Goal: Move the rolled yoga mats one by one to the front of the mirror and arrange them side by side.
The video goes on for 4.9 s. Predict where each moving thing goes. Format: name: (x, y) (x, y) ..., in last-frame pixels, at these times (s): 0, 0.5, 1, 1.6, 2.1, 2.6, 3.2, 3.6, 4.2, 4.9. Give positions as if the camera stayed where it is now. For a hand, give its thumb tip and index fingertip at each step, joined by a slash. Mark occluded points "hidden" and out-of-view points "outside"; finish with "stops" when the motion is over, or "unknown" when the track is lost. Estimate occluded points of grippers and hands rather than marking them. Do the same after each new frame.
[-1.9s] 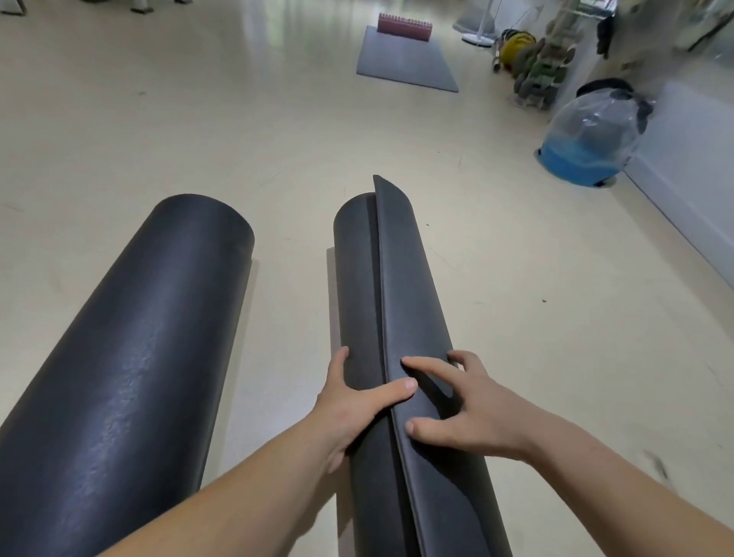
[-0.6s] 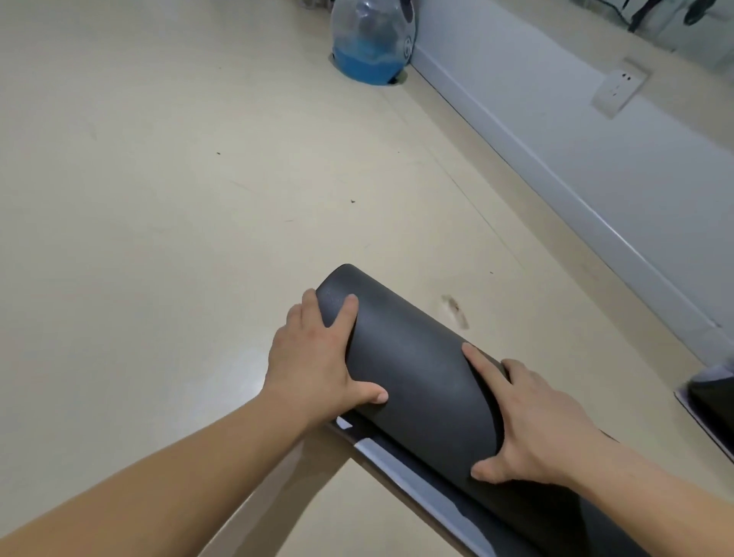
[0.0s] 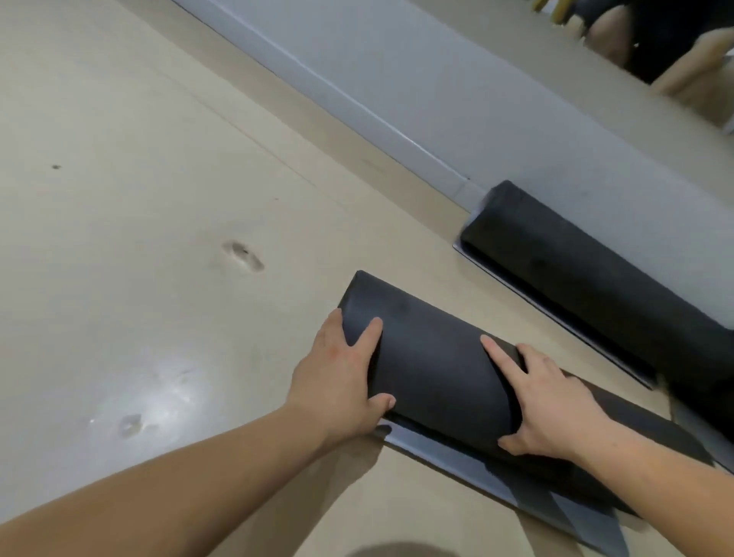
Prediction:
rolled black yoga mat: (505, 408) outside outside outside outside outside outside outside outside hidden
left hand: (399, 393)/(380, 308) (577, 496)/(577, 389) (719, 534)/outside outside outside outside outside outside (726, 475)/outside (124, 449)/(125, 375)
right hand: (486, 442)/(489, 327) (666, 536)/(683, 429) outside outside outside outside outside outside outside/(733, 443) (193, 394)/(203, 331)

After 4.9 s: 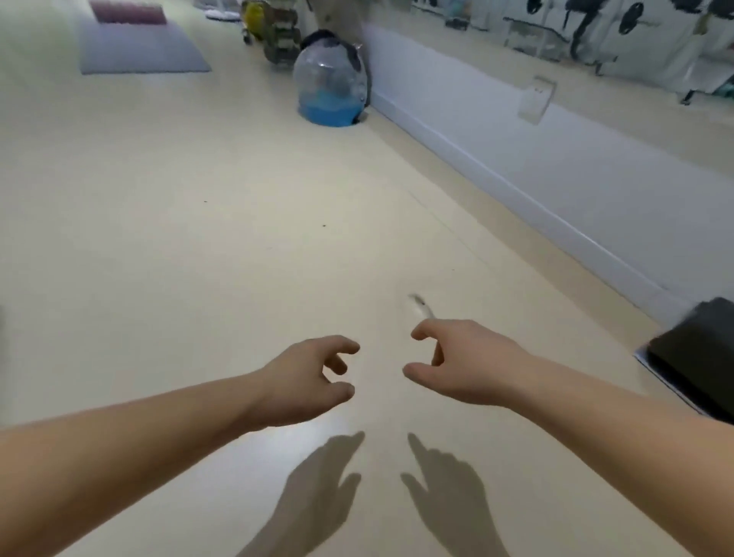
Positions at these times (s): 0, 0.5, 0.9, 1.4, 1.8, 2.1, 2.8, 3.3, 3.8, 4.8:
rolled black yoga mat: hidden outside outside outside (33, 366) (66, 356) (221, 343) (327, 356) (338, 359) (704, 486)
left hand: (354, 382)/(360, 342) outside outside outside (39, 346)/(21, 363) (65, 337)/(15, 354) (247, 360)/(215, 297) (296, 381)/(313, 342) (239, 354)/(199, 303) (548, 412)/(554, 339)
right hand: (403, 362)/(410, 330) (40, 379)/(65, 358) outside outside (36, 363)/(53, 320) (54, 369)/(63, 324) (267, 348)/(251, 288) (349, 393)/(318, 297) (329, 392)/(326, 311) (682, 516)/(675, 405)

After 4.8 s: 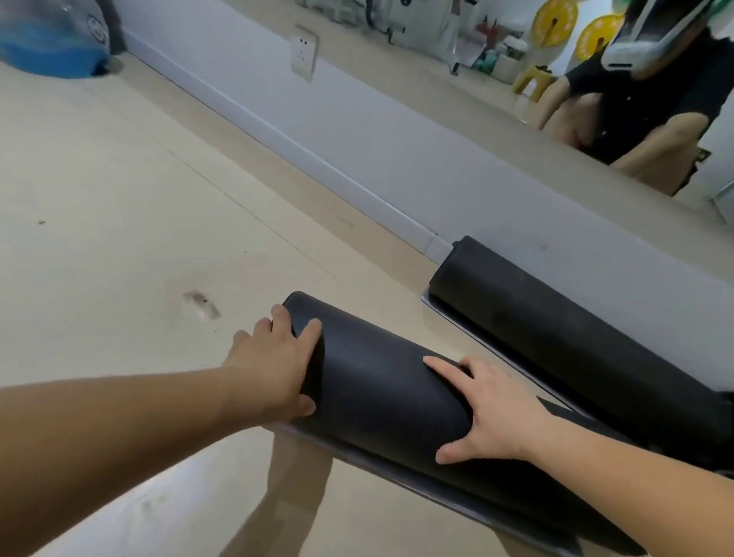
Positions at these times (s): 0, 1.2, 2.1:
rolled black yoga mat: (447, 419) (601, 436) (578, 400)
left hand: (317, 400)/(318, 317) (518, 419)/(542, 361) (514, 389)/(510, 335)
right hand: (433, 455)/(427, 349) (627, 513)/(667, 418) (599, 445)/(625, 397)

